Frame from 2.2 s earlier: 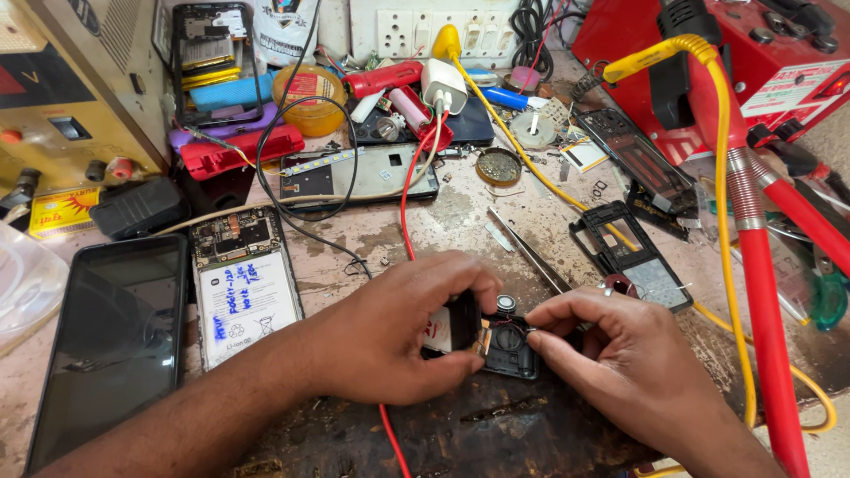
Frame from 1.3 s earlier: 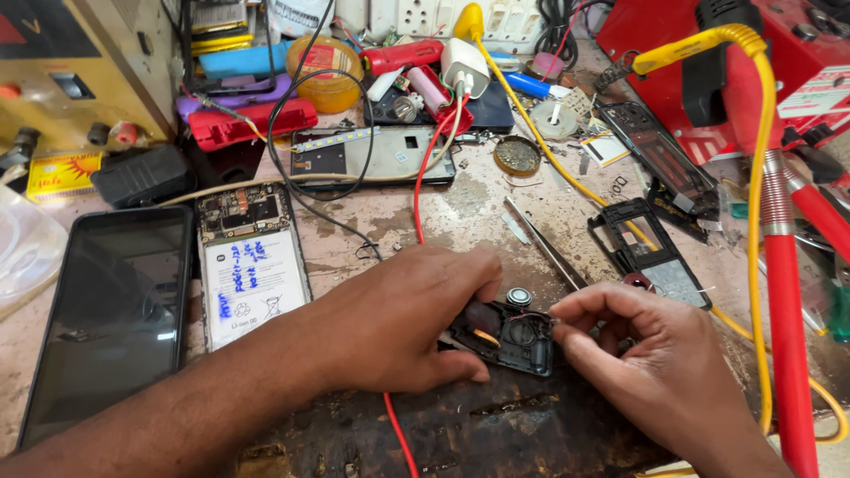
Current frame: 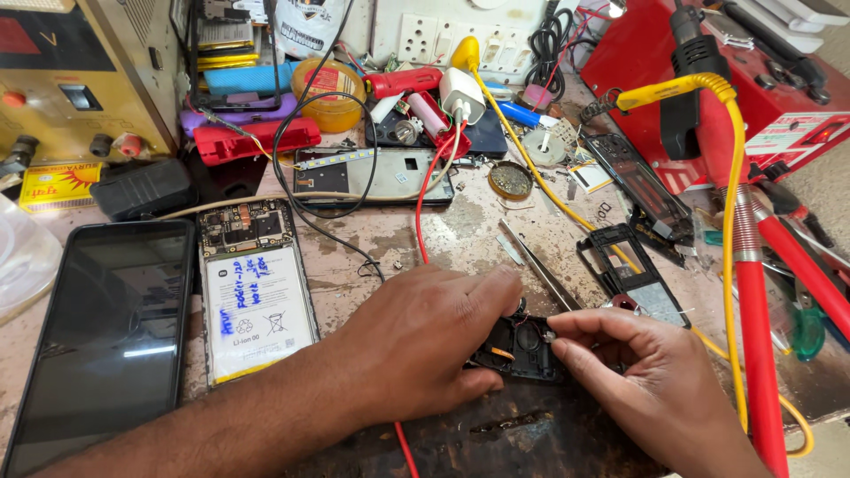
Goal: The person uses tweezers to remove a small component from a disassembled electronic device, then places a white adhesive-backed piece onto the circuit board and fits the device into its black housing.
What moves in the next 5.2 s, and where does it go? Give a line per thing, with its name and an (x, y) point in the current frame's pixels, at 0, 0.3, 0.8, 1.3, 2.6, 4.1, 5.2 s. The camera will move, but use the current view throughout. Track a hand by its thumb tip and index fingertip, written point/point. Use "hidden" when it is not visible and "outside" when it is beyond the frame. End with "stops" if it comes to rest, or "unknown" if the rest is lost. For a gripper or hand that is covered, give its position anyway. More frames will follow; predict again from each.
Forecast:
small black disassembled phone: (511, 349) (514, 350) (512, 349) (514, 351) (517, 304) stops
left hand: (494, 388)/(498, 306) (495, 389)/(498, 309) (497, 390)/(500, 309) (497, 391)/(499, 308) (513, 352)/(490, 290) (504, 350)/(505, 274) (502, 352)/(502, 288)
right hand: (560, 348)/(557, 329) (568, 352)/(560, 327) (562, 351)/(563, 327) (558, 352)/(554, 334) (571, 294)/(559, 271) (562, 291)/(559, 275) (561, 286)/(552, 279)

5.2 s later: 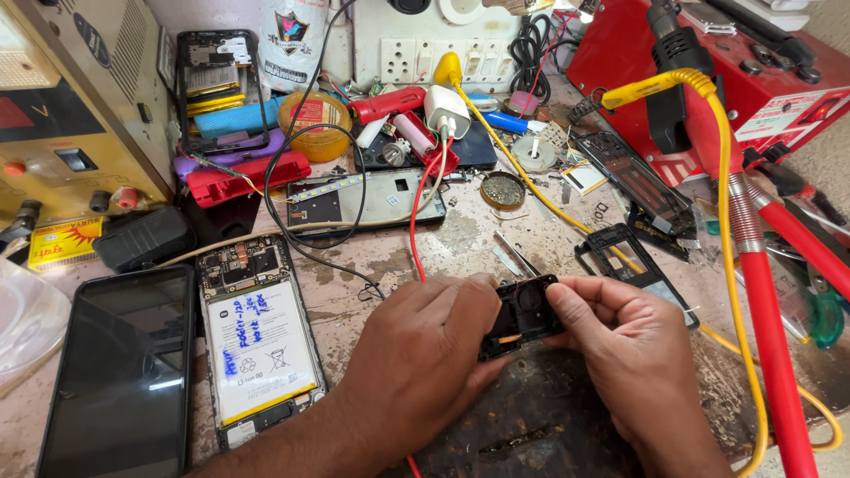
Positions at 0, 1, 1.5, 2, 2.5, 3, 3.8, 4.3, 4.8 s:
small black disassembled phone: (515, 316) (519, 315) (521, 318) (524, 321) (512, 302) (528, 305) (519, 354) (525, 372) (510, 359)
left hand: (500, 371)/(492, 308) (500, 366)/(484, 308) (506, 368)/(490, 313) (513, 368)/(494, 311) (519, 357)/(467, 285) (518, 372)/(531, 285) (498, 394)/(527, 277) (499, 408)/(537, 301) (501, 401)/(513, 289)
right hand: (560, 295)/(552, 288) (563, 309)/(566, 286) (570, 309)/(573, 286) (570, 308)/(578, 294) (564, 331)/(590, 274) (565, 353)/(611, 296) (561, 353)/(549, 310) (558, 344)/(528, 317) (570, 341)/(560, 317)

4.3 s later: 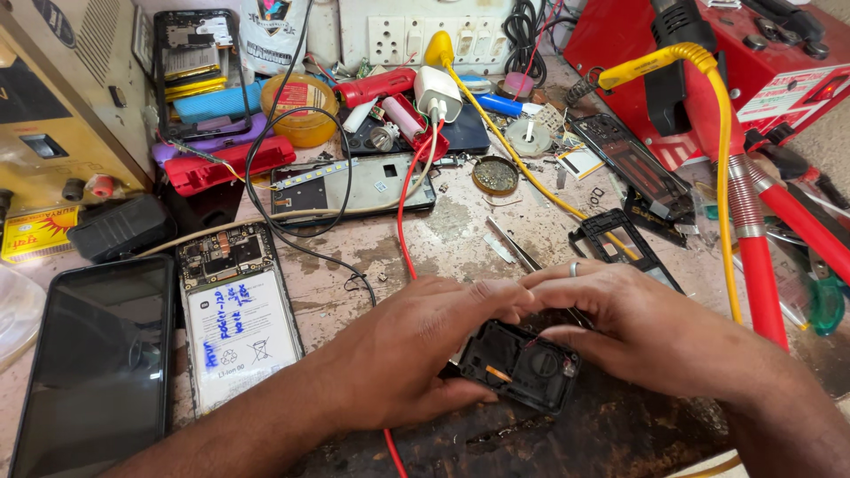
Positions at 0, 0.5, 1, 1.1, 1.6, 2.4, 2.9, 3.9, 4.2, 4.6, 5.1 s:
small black disassembled phone: (511, 366) (498, 353) (494, 351) (493, 350) (494, 349) (501, 349) (500, 351) (494, 352) (493, 353) (497, 353) (501, 353)
small round silver speaker: hidden (547, 325) (530, 345) (532, 348) stops
left hand: (485, 403)/(524, 293) (487, 395)/(501, 281) (487, 396)/(501, 287) (488, 397)/(502, 287) (489, 395)/(493, 300) (495, 401)/(500, 297) (488, 396)/(502, 302) stops
right hand: (548, 336)/(517, 309) (561, 333)/(551, 309) (544, 373)/(543, 350) (544, 377)/(541, 353) (544, 372)/(541, 337) (545, 370)/(549, 330) (572, 347)/(552, 327) (582, 362)/(557, 342) (567, 351)/(544, 332) (561, 353)/(531, 325) (561, 351)/(541, 332)

